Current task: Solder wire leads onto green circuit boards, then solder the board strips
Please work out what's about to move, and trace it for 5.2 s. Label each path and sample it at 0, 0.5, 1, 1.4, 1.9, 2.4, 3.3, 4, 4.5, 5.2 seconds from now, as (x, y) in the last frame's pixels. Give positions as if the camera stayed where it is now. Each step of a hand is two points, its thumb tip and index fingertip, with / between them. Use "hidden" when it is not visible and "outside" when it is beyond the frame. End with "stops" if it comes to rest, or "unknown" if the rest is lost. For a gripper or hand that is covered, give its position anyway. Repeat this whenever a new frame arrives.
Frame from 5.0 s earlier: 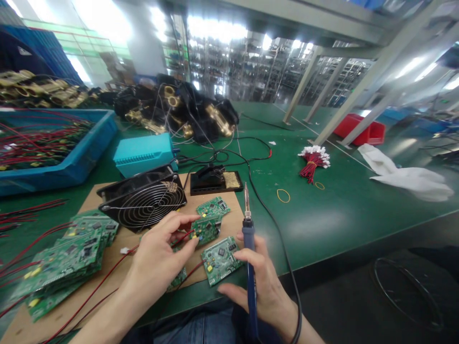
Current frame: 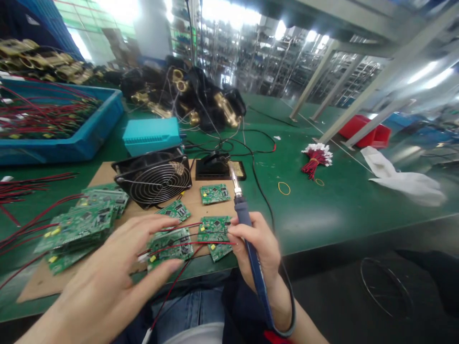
blue soldering iron: (248, 234) (254, 223) (266, 216) (280, 196) (276, 197) (268, 196) stops
right hand: (231, 234)/(224, 233) (237, 219)/(235, 214) (254, 208)/(250, 202) (280, 188)/(271, 190) (274, 187)/(262, 195) (262, 186)/(257, 196) (259, 187)/(252, 196) (263, 186)/(255, 196) (260, 187)/(253, 197) (264, 186)/(256, 196)

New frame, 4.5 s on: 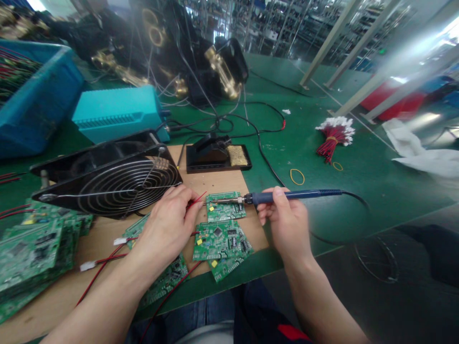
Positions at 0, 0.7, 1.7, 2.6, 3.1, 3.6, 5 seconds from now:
blue soldering iron: (283, 196) (286, 196) (286, 195) (282, 196) (288, 196) (317, 153) (253, 125)
right hand: (275, 185)/(263, 195) (281, 183)/(268, 193) (280, 183)/(267, 193) (275, 185)/(263, 194) (285, 182)/(269, 191) (313, 136)/(293, 148) (224, 194)/(227, 198)

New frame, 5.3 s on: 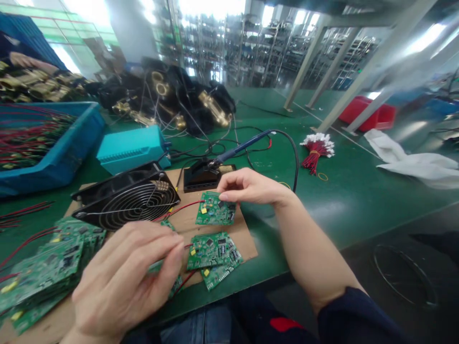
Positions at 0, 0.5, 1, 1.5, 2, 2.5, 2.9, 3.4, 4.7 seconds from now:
green circuit board: (216, 208) (156, 262) (135, 291) (134, 289) (122, 281) (119, 286) hidden hidden hidden
green circuit board: (209, 250) (209, 250) (207, 247) (192, 255) (151, 286) (142, 292) (90, 302) hidden hidden
green circuit board: (222, 269) (222, 269) (222, 269) (222, 269) (222, 269) (222, 269) (222, 269) (214, 267) outside
green circuit board: (171, 282) (171, 282) (171, 282) (171, 282) (171, 282) (171, 282) (171, 282) (171, 282) (155, 284)
red and black wire lead with white plug: (179, 207) (58, 255) (75, 251) hidden hidden hidden hidden hidden hidden
left hand: (181, 238)/(185, 242) (154, 264)/(174, 258) (127, 293)/(150, 269) (136, 287)/(154, 261) (136, 297)/(157, 263) (145, 291)/(159, 255) (96, 296)/(98, 270) unknown
right hand: (219, 198)/(222, 200) (181, 247)/(188, 236) (211, 259)/(198, 229) (188, 265)/(197, 221) (149, 303)/(160, 252) (143, 309)/(147, 259) (229, 252)/(222, 228) (223, 284)/(207, 242) (154, 295)/(144, 268)

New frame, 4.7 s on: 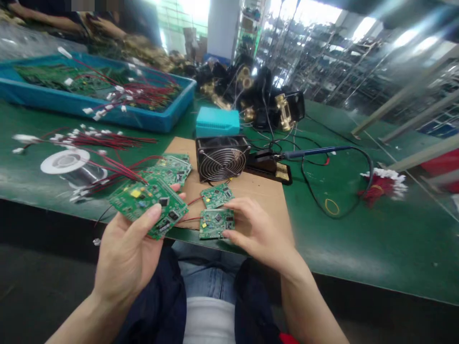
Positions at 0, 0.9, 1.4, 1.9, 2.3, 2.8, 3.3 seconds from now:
green circuit board: (217, 224) (197, 206) (162, 211) (150, 213) (144, 209) (146, 209) hidden
green circuit board: (217, 196) (217, 196) (217, 196) (217, 208) (278, 196) (173, 202) (157, 205)
left hand: (165, 199)/(161, 182) (168, 205)/(156, 186) (156, 213)/(156, 191) (150, 208)/(152, 193) (139, 204)/(141, 185) (157, 213)/(168, 198) (131, 213)/(155, 208)
right hand: (223, 228)/(222, 206) (181, 224)/(215, 182) (150, 225)/(171, 190) (228, 217)/(205, 200) (272, 207)/(249, 173) (150, 219)/(172, 172) (130, 224)/(159, 172)

